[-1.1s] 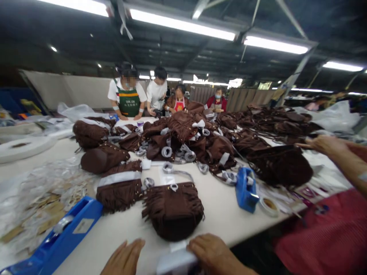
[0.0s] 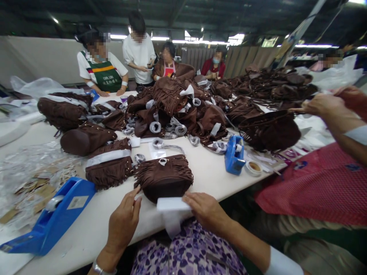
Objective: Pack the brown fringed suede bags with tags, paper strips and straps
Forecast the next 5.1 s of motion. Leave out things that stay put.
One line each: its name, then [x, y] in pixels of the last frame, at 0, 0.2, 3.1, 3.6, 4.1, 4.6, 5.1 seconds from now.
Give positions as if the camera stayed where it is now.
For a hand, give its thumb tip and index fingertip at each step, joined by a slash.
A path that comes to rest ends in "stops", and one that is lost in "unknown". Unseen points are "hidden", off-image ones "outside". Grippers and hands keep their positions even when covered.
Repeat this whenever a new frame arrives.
white foam pad: [174, 205] [159, 212] hidden hidden [164, 189] [164, 188] [169, 187]
right hand: [191, 207]/[182, 199] [177, 210]/[169, 203] unknown

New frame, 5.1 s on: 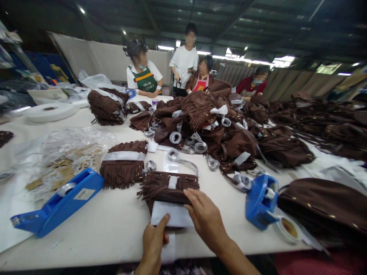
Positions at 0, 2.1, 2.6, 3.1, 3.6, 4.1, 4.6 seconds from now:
white foam pad: [172, 215] hidden hidden hidden [167, 218] [168, 218] [160, 222]
right hand: [186, 209]/[183, 193] [180, 201]/[178, 203] [178, 200]/[179, 203] [180, 206]/[177, 205] [179, 205]/[176, 202] [178, 207]/[176, 205] [176, 221]/[171, 215]

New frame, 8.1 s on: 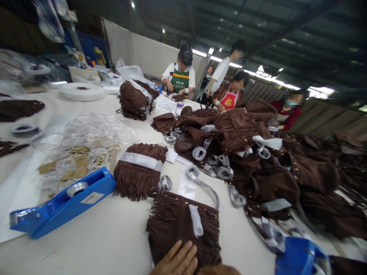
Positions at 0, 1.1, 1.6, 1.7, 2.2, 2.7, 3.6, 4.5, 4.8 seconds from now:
brown fringed suede bag: [185, 231] hidden [187, 205] [187, 205] [187, 226] [183, 230] stops

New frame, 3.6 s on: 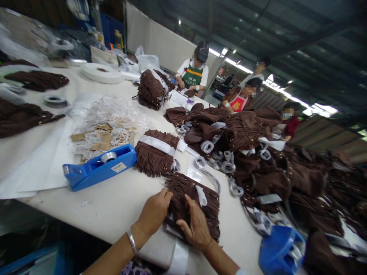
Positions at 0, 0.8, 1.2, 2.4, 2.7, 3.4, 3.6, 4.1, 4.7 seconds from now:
brown fringed suede bag: [191, 206] [191, 208] [191, 206] [189, 207] [197, 189] [191, 202] [189, 207] [189, 209] [187, 210]
left hand: [168, 200]/[173, 197] [166, 205]/[171, 197] [168, 207]/[174, 198] [171, 200]/[176, 195] unknown
right hand: [179, 222]/[188, 198] [191, 214]/[187, 210] [194, 216]/[187, 210] [205, 206]/[206, 197] [262, 229]/[259, 226] [189, 211]/[187, 206] [189, 219]/[186, 213] stops

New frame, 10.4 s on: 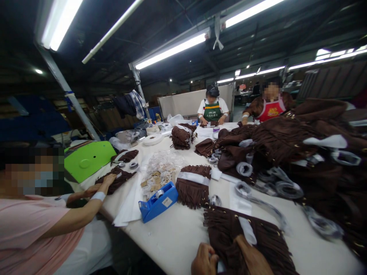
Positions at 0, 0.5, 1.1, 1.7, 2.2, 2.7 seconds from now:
left hand: [212, 254]/[214, 257] [209, 252]/[213, 258] [212, 259]/[214, 244] [214, 259]/[219, 248] [210, 260]/[215, 251] [208, 258]/[213, 247]

